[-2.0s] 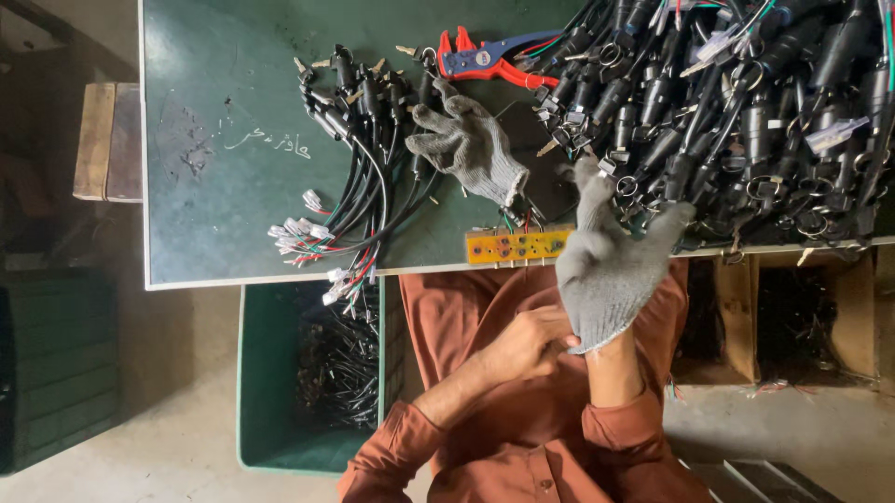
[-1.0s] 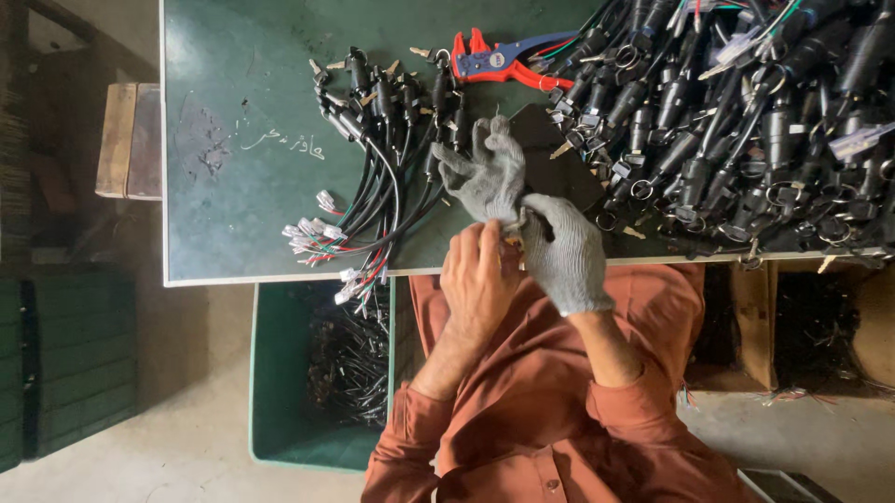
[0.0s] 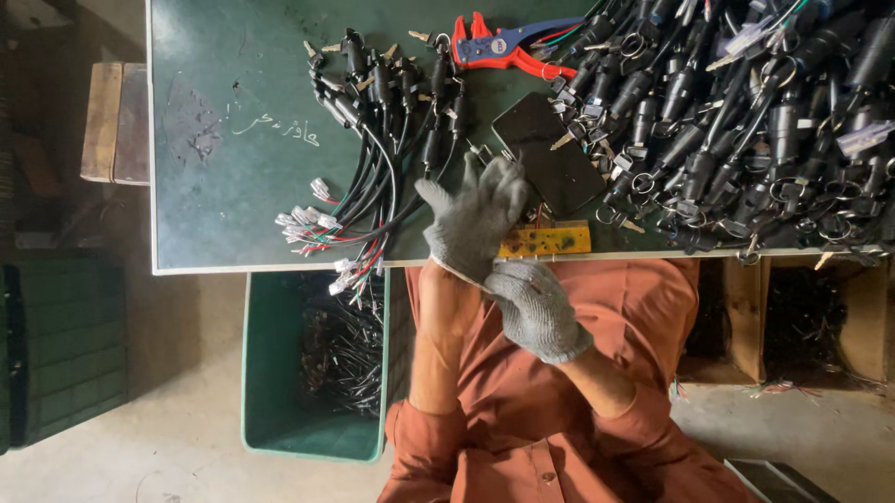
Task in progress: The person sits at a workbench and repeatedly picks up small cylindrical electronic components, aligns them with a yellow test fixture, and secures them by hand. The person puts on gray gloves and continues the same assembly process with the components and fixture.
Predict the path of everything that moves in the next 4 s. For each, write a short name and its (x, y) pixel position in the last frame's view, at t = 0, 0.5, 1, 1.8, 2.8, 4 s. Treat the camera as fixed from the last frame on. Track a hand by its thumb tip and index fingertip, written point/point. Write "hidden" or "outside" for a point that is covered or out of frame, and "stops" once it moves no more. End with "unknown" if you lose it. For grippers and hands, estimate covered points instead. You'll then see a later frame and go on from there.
left hand: (451, 239)/(464, 226) (472, 235)/(476, 240) (496, 180)/(513, 165) (435, 144)/(501, 114) (475, 262)/(574, 228) (597, 384)/(613, 372)
right hand: (500, 291)/(491, 283) (490, 312)/(495, 308) (497, 310)/(503, 305) (505, 316)/(502, 317) (573, 308)/(586, 261) (571, 256)/(586, 223)

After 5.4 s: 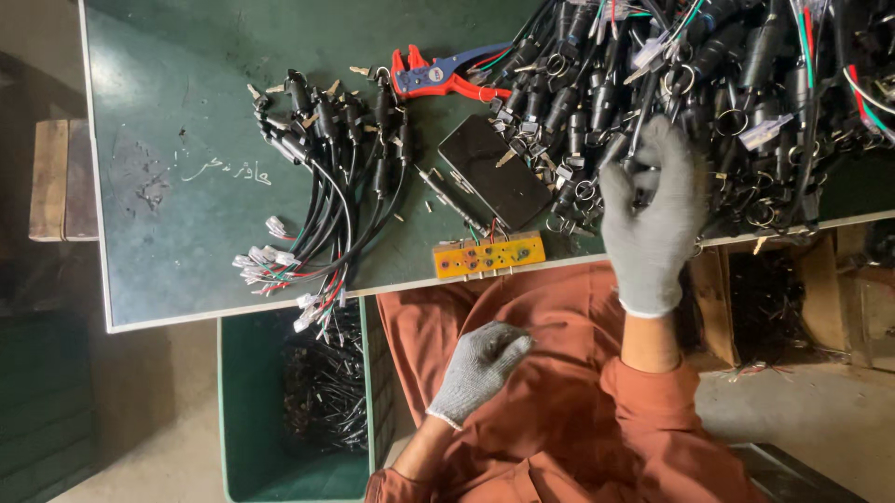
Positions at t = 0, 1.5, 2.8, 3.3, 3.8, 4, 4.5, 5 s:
black key ignition switch with cable: (636, 151) (530, 308) (509, 316) (510, 311) (496, 310) (501, 313) (486, 317) (481, 307)
left hand: (527, 347)/(526, 341) (513, 312)/(511, 304) (499, 297)/(500, 301) (497, 291)/(495, 298) (489, 288)/(483, 305) (490, 285)/(487, 298) (473, 288)/(474, 293) (469, 285)/(473, 284)
right hand: (601, 160)/(644, 132) (520, 313)/(518, 299) (516, 293)/(511, 292) (515, 282)/(511, 282) (502, 294)/(502, 294) (502, 293)/(501, 289) (493, 297)/(492, 294) (490, 291)/(490, 287)

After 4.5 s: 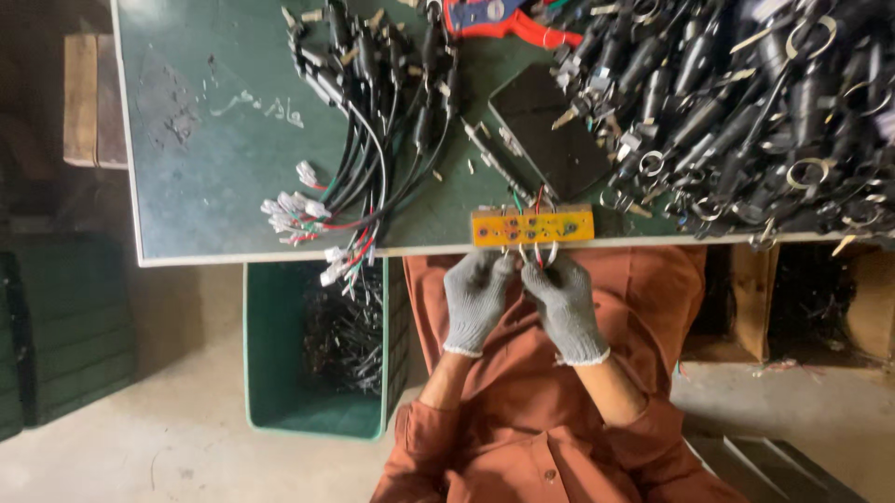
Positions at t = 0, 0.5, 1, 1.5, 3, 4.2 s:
left hand: (508, 257)/(508, 263) (505, 253)/(508, 253) (503, 250)/(508, 252) (508, 245)/(515, 251) (529, 300)/(520, 302) (548, 315)/(530, 303)
right hand: (527, 268)/(527, 265) (524, 261)/(524, 257) (523, 259)/(521, 257) (520, 262)/(520, 251) (594, 318)/(591, 312) (554, 326)/(569, 308)

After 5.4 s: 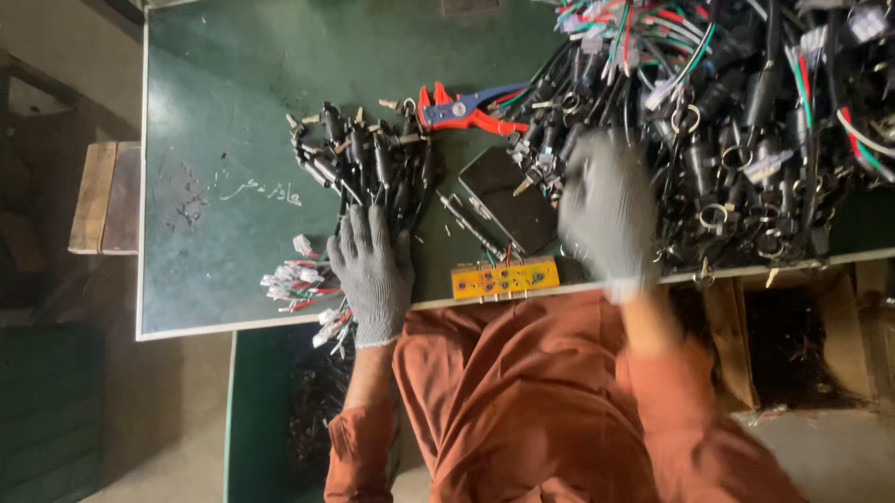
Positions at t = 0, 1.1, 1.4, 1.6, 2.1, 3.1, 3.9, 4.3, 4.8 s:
left hand: (401, 233)/(370, 206) (514, 318)/(516, 319) (516, 315)/(510, 324) (516, 310)/(516, 317) (519, 311)/(515, 317) (503, 314)/(505, 321) (505, 311)/(506, 311) (504, 313)/(506, 317) (528, 339)/(541, 315)
right hand: (573, 179)/(576, 157) (539, 322)/(536, 315) (533, 316)/(529, 322) (534, 313)/(532, 314) (536, 312)/(532, 318) (519, 313)/(518, 323) (518, 320)/(519, 318) (520, 318)/(516, 316) (579, 311)/(540, 323)

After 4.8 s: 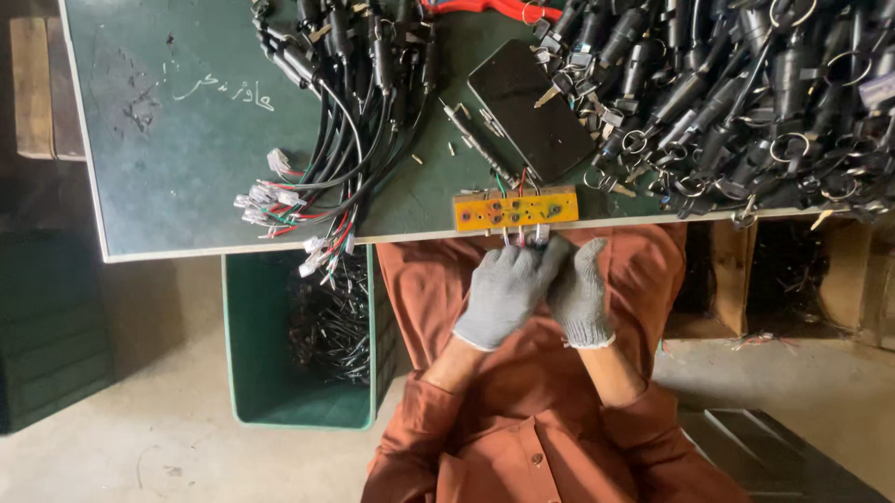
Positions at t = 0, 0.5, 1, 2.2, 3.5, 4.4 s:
black key ignition switch with cable: (540, 277) (511, 269) (506, 269) (519, 294) (529, 299) (352, 122)
left hand: (534, 273)/(551, 248) (495, 240)/(493, 253) (496, 245)/(488, 259) (504, 233)/(495, 243) (529, 299)/(529, 285) (390, 151)/(349, 117)
right hand: (595, 246)/(549, 256) (513, 251)/(511, 254) (512, 248)/(510, 247) (566, 317)/(555, 305) (546, 306)/(549, 294) (587, 40)/(619, 12)

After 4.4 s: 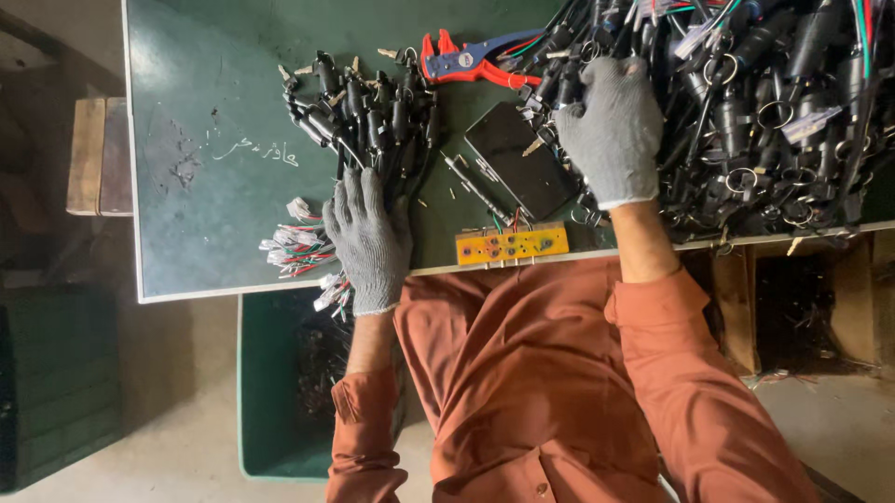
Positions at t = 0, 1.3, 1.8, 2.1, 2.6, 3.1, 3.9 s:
black key ignition switch with cable: (601, 91) (540, 300) (534, 304) (533, 302) (530, 302) (514, 308) (507, 302)
left hand: (399, 199)/(364, 171) (521, 293)/(521, 288) (522, 277)/(516, 290) (519, 274)/(518, 280) (512, 272)/(506, 275) (486, 284)/(493, 283) (487, 275)/(492, 280)
right hand: (566, 102)/(590, 80) (557, 281)/(549, 283) (539, 283)/(537, 283) (540, 273)/(537, 271) (541, 277)/(534, 276) (521, 287)/(519, 288) (518, 280)/(514, 282)

